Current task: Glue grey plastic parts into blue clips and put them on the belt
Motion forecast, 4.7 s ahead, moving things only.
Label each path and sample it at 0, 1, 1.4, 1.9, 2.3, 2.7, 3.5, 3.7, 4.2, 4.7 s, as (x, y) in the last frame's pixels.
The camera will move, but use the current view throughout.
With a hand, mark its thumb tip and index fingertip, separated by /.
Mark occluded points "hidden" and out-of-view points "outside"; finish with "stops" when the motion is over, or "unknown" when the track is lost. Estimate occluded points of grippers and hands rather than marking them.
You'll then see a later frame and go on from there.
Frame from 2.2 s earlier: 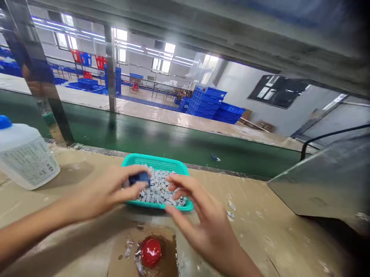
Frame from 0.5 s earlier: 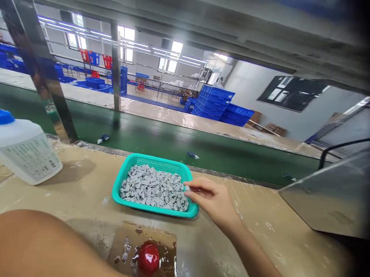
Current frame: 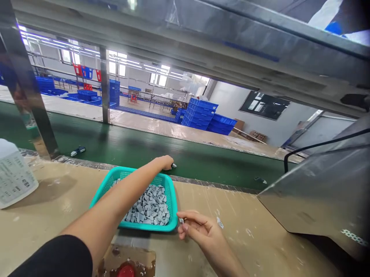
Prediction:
blue clip with grey tip: (173, 165) (19, 272) (49, 276) outside (59, 273) (60, 272) (70, 276) (72, 275) (54, 245) (61, 236)
small grey plastic part: (182, 221) (125, 268) (120, 272) outside outside outside (116, 262) (110, 265) (110, 233) (108, 228)
left hand: (181, 162)/(180, 165) (107, 207)/(99, 221) (110, 232)/(121, 226) (110, 236)/(120, 226) (108, 243)/(120, 224) (106, 254)/(115, 228) outside/(96, 266) outside/(101, 265) (109, 233)/(123, 217) (110, 233)/(127, 210)
right hand: (180, 222)/(175, 215) (134, 271)/(125, 276) (132, 275)/outside outside outside outside (124, 264)/(114, 266) (121, 266)/(107, 274) outside/(95, 250) (155, 217)/(150, 203)

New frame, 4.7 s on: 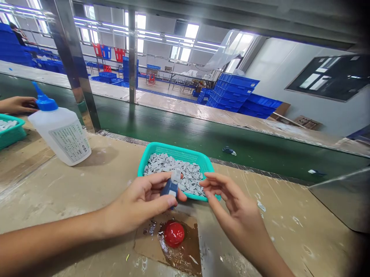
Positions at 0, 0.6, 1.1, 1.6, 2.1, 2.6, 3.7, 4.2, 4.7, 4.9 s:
blue clip with grey tip: (172, 187) (170, 129) (181, 120) (181, 120) (181, 120) (181, 120) (181, 120) (181, 120) hidden hidden
blue clip with grey tip: (230, 151) (230, 151) (230, 151) (218, 142) (193, 170) (166, 181) (177, 190) (179, 196) stops
small grey plastic part: (172, 193) (160, 139) hidden hidden hidden hidden hidden hidden hidden hidden
small grey plastic part: hidden hidden (231, 192) (227, 196) (195, 234) (198, 257) (205, 236) (210, 219) (191, 202) (191, 200)
left hand: (178, 197)/(187, 181) (165, 144)/(164, 129) (193, 138)/(196, 130) (216, 143)/(213, 142) (190, 181)/(183, 168) (181, 186)/(173, 174) (186, 202)/(183, 187) (186, 209)/(182, 196) (189, 212)/(184, 199) (193, 208)/(186, 197)
right hand: (209, 191)/(203, 178) (200, 179)/(190, 184) (235, 193)/(227, 191) (232, 197)/(222, 196) (205, 237)/(198, 234) (208, 260)/(199, 260) (211, 241)/(203, 240) (214, 225)/(209, 224) (199, 208)/(193, 204) (200, 212)/(190, 204)

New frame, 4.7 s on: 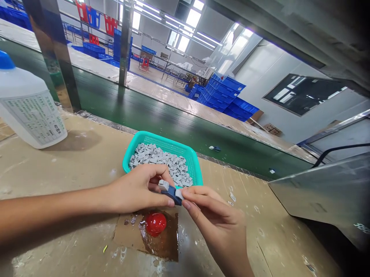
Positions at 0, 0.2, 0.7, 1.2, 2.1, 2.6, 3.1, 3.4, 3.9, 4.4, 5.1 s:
blue clip with grey tip: (172, 192) (172, 190) hidden (157, 105) (143, 109) (143, 109) (143, 109) (143, 109) (143, 109) (143, 109) hidden
blue clip with grey tip: (214, 148) (214, 148) (214, 148) (214, 148) (201, 131) (213, 130) (170, 156) (170, 158) (171, 158) stops
small grey plastic part: hidden hidden hidden hidden (231, 194) (212, 208) (195, 220) (191, 225) (188, 228) (180, 230) (185, 225)
left hand: (176, 204)/(172, 191) (180, 201)/(174, 188) (159, 139)/(169, 140) (154, 118)/(153, 119) (197, 136)/(194, 135) (186, 142)/(188, 128) (168, 160)/(170, 147) (168, 162)/(169, 149) (168, 162)/(169, 150) (169, 162)/(172, 149) (172, 160)/(177, 149)
right hand: (186, 199)/(180, 196) (186, 204)/(178, 196) (193, 172)/(186, 160) (183, 176)/(174, 178) (231, 195)/(225, 189) (215, 212)/(208, 202) (196, 224)/(195, 220) (194, 226)/(190, 227) (192, 229)/(189, 230) (185, 232)/(181, 231) (191, 227)/(184, 228)

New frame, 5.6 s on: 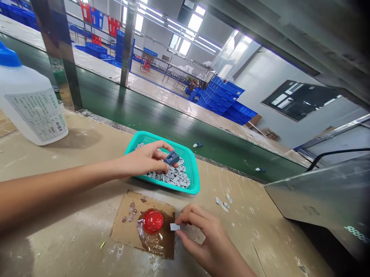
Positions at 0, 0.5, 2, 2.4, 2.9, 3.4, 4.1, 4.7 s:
blue clip with grey tip: (172, 158) (177, 173) (165, 120) (149, 115) (125, 110) stops
blue clip with grey tip: (198, 145) (198, 145) (198, 145) (198, 145) (162, 125) (158, 116) (183, 155) (188, 169)
small grey plastic part: (175, 227) (184, 175) (160, 129) hidden hidden hidden hidden hidden
small grey plastic part: hidden hidden hidden (194, 168) (193, 215) (192, 213) (177, 228) (180, 228)
left hand: (170, 167)/(176, 156) (177, 179)/(177, 174) (162, 131)/(164, 123) (142, 121)/(140, 108) (151, 128)/(155, 125) (147, 116)/(148, 111) (179, 163)/(184, 150) (185, 166)/(186, 161)
right hand: (186, 224)/(181, 226) (186, 176)/(183, 175) (181, 175)/(176, 177) (197, 172)/(191, 169) (197, 218)/(197, 223) (198, 216)/(194, 218) (184, 233)/(179, 234) (185, 231)/(181, 232)

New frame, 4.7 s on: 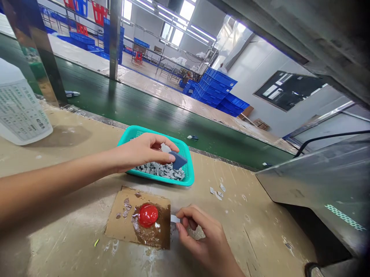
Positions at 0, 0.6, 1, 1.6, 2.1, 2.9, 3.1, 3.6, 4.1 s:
blue clip with grey tip: (177, 160) (179, 165) (178, 171) (179, 167) (189, 165) hidden (131, 99) (71, 94) (71, 94)
blue clip with grey tip: (193, 138) (193, 138) (193, 138) (193, 138) (193, 138) (193, 138) (193, 138) (143, 113) (160, 129)
small grey plastic part: (175, 219) (199, 192) (188, 174) (184, 169) (189, 174) (161, 135) hidden hidden hidden
small grey plastic part: hidden hidden hidden hidden hidden hidden hidden (170, 164) (180, 156)
left hand: (177, 158)/(179, 153) (182, 180)/(179, 166) (182, 184)/(175, 171) (184, 179)/(171, 168) (186, 170)/(191, 173) (160, 131)/(165, 132) (127, 109)/(130, 113) (146, 117)/(145, 116) (165, 134)/(165, 129)
right hand: (180, 222)/(176, 223) (199, 195)/(198, 194) (190, 177)/(190, 178) (189, 182)/(180, 173) (193, 170)/(199, 167) (176, 169)/(168, 159) (179, 168)/(166, 164) (178, 166)/(177, 165) (178, 161)/(181, 153)

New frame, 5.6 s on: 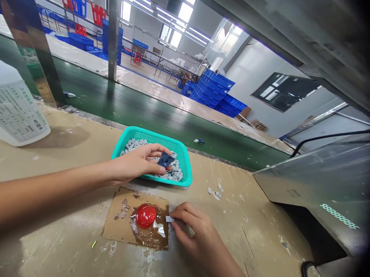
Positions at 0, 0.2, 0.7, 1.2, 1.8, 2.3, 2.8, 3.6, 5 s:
blue clip with grey tip: (165, 160) (166, 161) (168, 158) (167, 167) (165, 174) (165, 176) (164, 178) (180, 149) (109, 93)
small grey plastic part: (169, 219) (168, 219) (172, 216) (198, 188) (177, 174) (169, 175) (170, 174) hidden hidden
left hand: (166, 170)/(172, 156) (169, 173)/(170, 157) (171, 166)/(176, 153) (174, 174)/(180, 169) (166, 179)/(169, 177) (167, 182)/(163, 179) (174, 188)/(163, 182) (193, 146)/(198, 149) (114, 102)/(111, 103)
right hand: (178, 220)/(167, 219) (177, 220)/(167, 221) (177, 217)/(169, 217) (202, 190)/(197, 189) (179, 177)/(177, 173) (174, 177)/(169, 175) (172, 190)/(166, 173) (186, 168)/(194, 148) (176, 166)/(167, 160)

